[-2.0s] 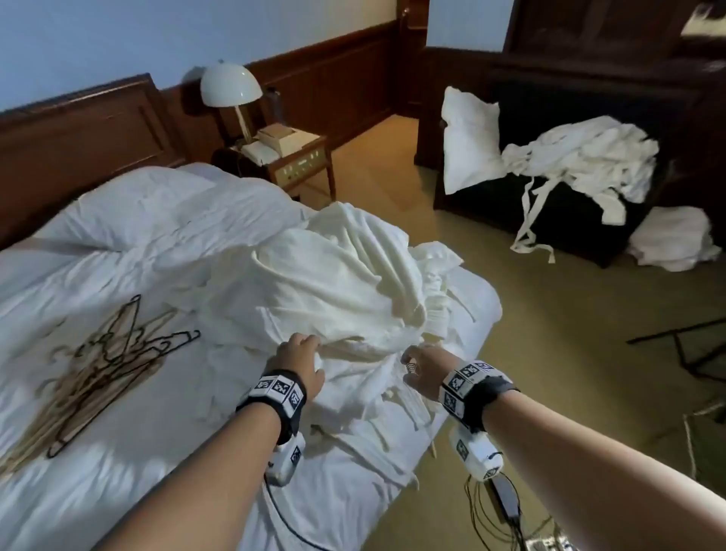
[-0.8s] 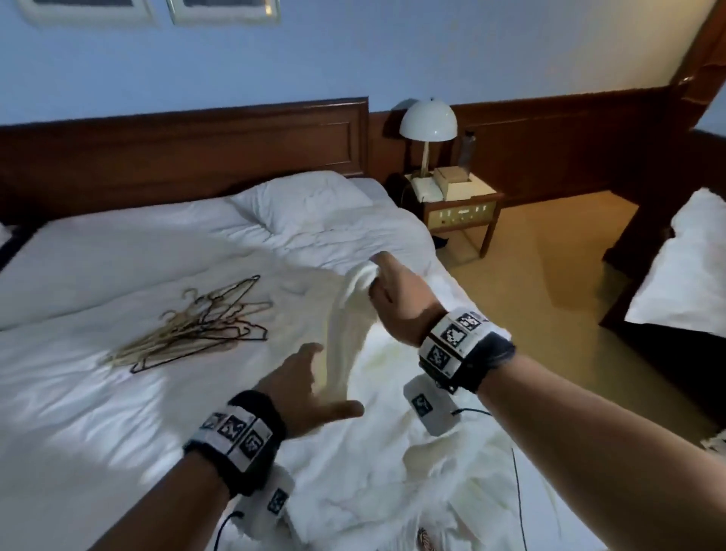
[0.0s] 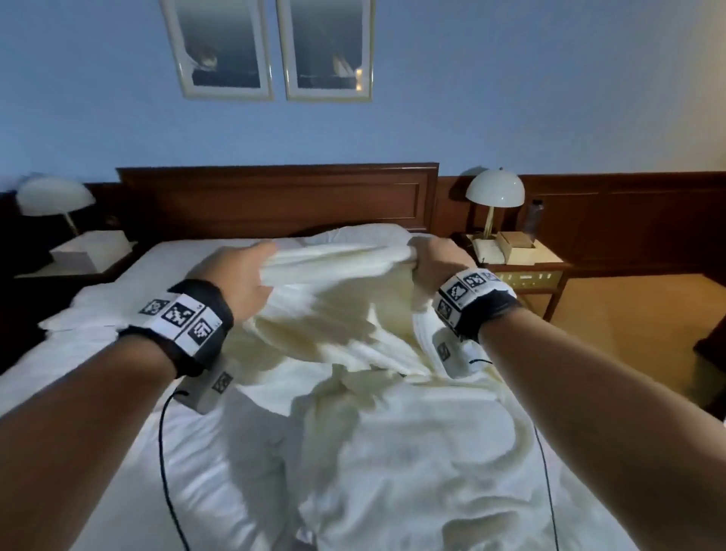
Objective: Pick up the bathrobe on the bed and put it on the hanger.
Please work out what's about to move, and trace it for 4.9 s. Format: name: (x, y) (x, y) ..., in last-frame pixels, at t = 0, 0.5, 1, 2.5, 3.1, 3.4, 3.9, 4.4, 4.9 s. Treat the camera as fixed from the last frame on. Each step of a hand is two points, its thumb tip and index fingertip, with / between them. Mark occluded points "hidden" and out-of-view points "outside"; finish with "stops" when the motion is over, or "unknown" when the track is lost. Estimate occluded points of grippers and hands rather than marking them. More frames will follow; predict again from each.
white bathrobe with red logo: (369, 369) (58, 491) (155, 546) (151, 483) stops
crumpled white bathrobe: outside outside outside (319, 473) (472, 412) (431, 451) (498, 441) stops
left hand: (273, 285)/(281, 257) outside outside (266, 412)/(267, 406) (428, 369)/(427, 346) (322, 462)/(326, 442) (169, 485)/(172, 471) (107, 451)/(109, 447) (132, 454)/(135, 451)
right hand: (417, 271)/(406, 268) (97, 409)/(91, 383) outside (304, 405)/(294, 380) (499, 378)/(489, 345) (472, 461)/(471, 448) (277, 417)/(272, 413) (221, 417)/(223, 413) (254, 360)/(272, 344)

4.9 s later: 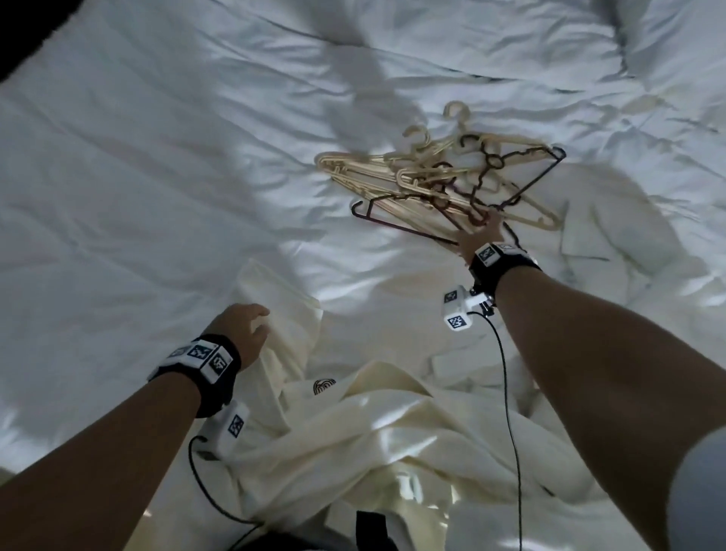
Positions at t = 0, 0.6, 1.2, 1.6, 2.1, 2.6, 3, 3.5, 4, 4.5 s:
white bathrobe with red logo: (363, 432) (337, 429) (258, 483) outside outside outside outside outside outside outside
dark red plastic hanger: (505, 180) (500, 192) (376, 264) (220, 294) (332, 226) (421, 397) (240, 460) outside outside outside
left hand: (264, 328)/(265, 313) (216, 390)/(163, 354) (140, 451)/(165, 460) unknown
right hand: (452, 235)/(487, 210) (418, 262)/(439, 267) (269, 465)/(290, 455) outside/(191, 513) outside outside outside outside outside outside

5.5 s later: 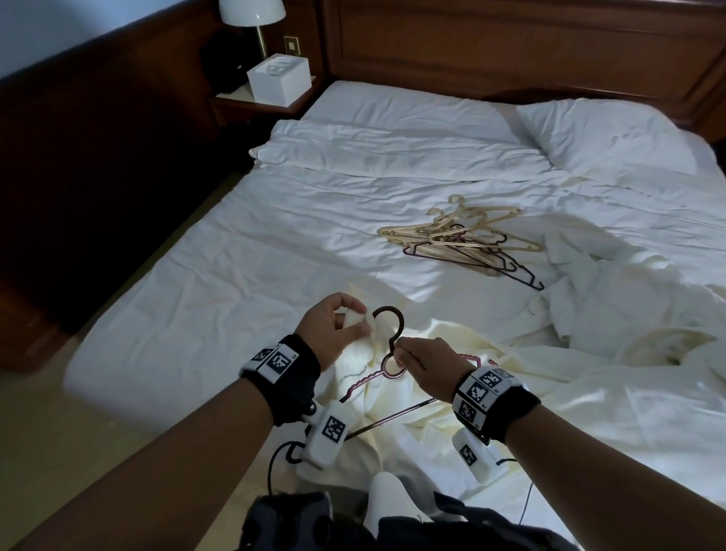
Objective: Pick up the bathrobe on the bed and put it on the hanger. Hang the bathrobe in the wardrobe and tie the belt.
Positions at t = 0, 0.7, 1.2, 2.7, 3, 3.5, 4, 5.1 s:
white bathrobe with red logo: (391, 409) (401, 413) (409, 430) (434, 399) (403, 380) outside hidden hidden
dark red plastic hanger: (397, 386) (407, 396) (396, 391) (371, 302) (297, 306) outside hidden hidden
left hand: (370, 328)/(365, 314) (356, 346)/(355, 325) (376, 401)/(362, 371) (342, 336)/(333, 317) (230, 348)/(217, 338) outside unknown
right hand: (399, 349)/(406, 364) (399, 354)/(402, 365) (385, 356)/(387, 355) (370, 304)/(386, 296) (301, 279)/(340, 244) outside unknown

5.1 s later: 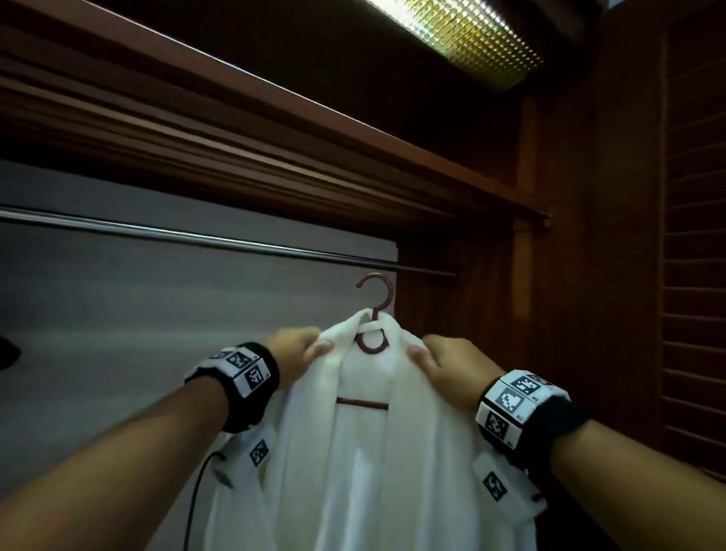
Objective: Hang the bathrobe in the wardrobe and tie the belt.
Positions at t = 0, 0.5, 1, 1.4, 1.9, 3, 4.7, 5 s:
white bathrobe with red logo: (369, 449) (356, 364) (362, 367) (356, 392) (354, 422) (366, 460) (384, 471) (386, 453)
dark red plastic hanger: (371, 347) (365, 308) (374, 308) (365, 317) stops
left hand: (332, 341)/(315, 356) (333, 299)/(332, 304) (354, 292)/(348, 304) (343, 328)/(335, 291) outside/(349, 515) outside/(314, 541) outside outside/(342, 532)
right hand: (410, 344)/(419, 363) (384, 302)/(385, 305) (396, 301)/(397, 308) (381, 346)/(403, 305) (407, 531)/(411, 488) (370, 543)/(363, 550) outside (379, 519)/(384, 533)

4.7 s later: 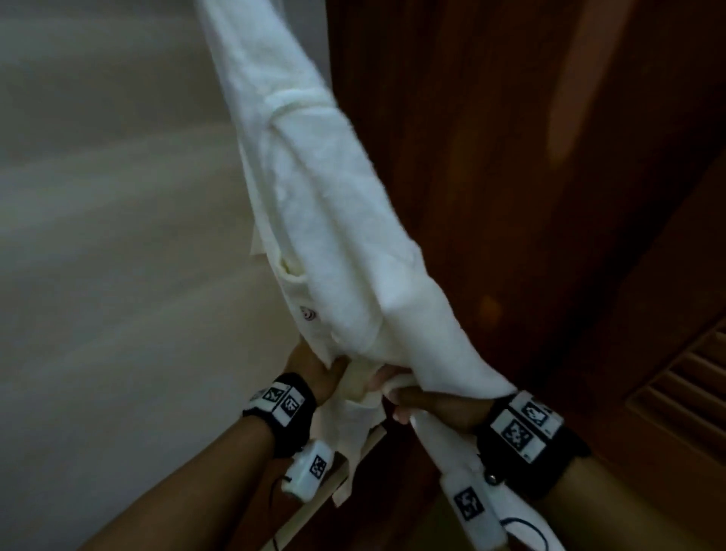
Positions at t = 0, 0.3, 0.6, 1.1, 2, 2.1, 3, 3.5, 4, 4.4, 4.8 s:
white bathrobe with red logo: (346, 250) (345, 226) (336, 221) (326, 210) (306, 217) (308, 220) (290, 215) (285, 225) (308, 233) (328, 240) (330, 244)
left hand: (352, 349)/(343, 337) (321, 381)/(301, 328) (283, 327)/(244, 288) (249, 318)/(231, 304) (289, 370)/(275, 331) (293, 374)/(279, 336) (104, 385)/(102, 379) (157, 380)/(133, 379) (231, 419)/(243, 406) (265, 413)/(270, 418) (277, 428)/(276, 450)
right hand: (387, 396)/(372, 387) (349, 323)/(359, 335) (324, 404)/(365, 420) (379, 323)/(385, 361) (336, 358)/(339, 351) (336, 363)/(339, 356) (407, 312)/(397, 322) (345, 380)/(321, 360) (283, 455)/(274, 447) (267, 472)/(253, 468) (285, 441)/(290, 426)

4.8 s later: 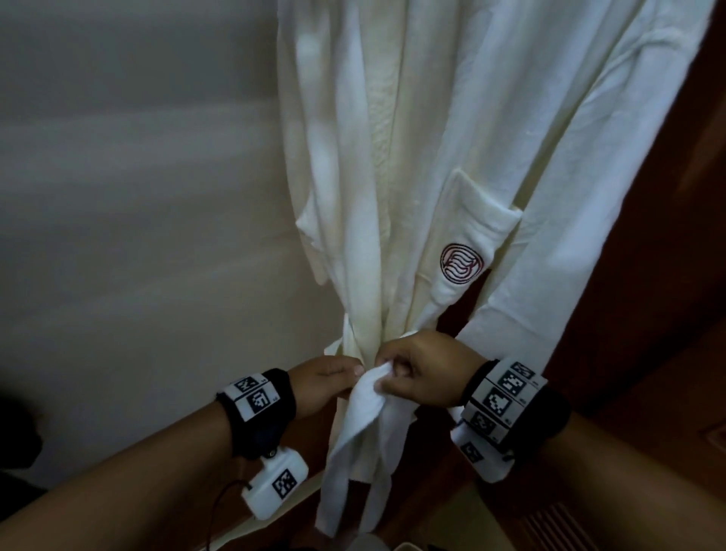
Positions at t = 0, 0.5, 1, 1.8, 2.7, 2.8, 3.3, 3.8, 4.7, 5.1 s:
white bathrobe with red logo: (442, 216) (402, 210) (387, 186) (408, 204) (405, 169) (404, 173) (407, 182) (410, 88) (552, 43) (593, 129)
left hand: (361, 374)/(361, 391) (376, 353)/(369, 349) (348, 365)/(345, 350) (369, 423)/(366, 406) (361, 327)/(375, 305) (358, 313)/(370, 291) (261, 327)/(253, 310) outside outside outside
right hand: (376, 383)/(379, 372) (391, 357)/(408, 317) (495, 191)/(449, 134) (392, 390)/(386, 392) (384, 327)/(383, 306) (383, 319)/(378, 299) (492, 346)/(496, 358) outside outside outside

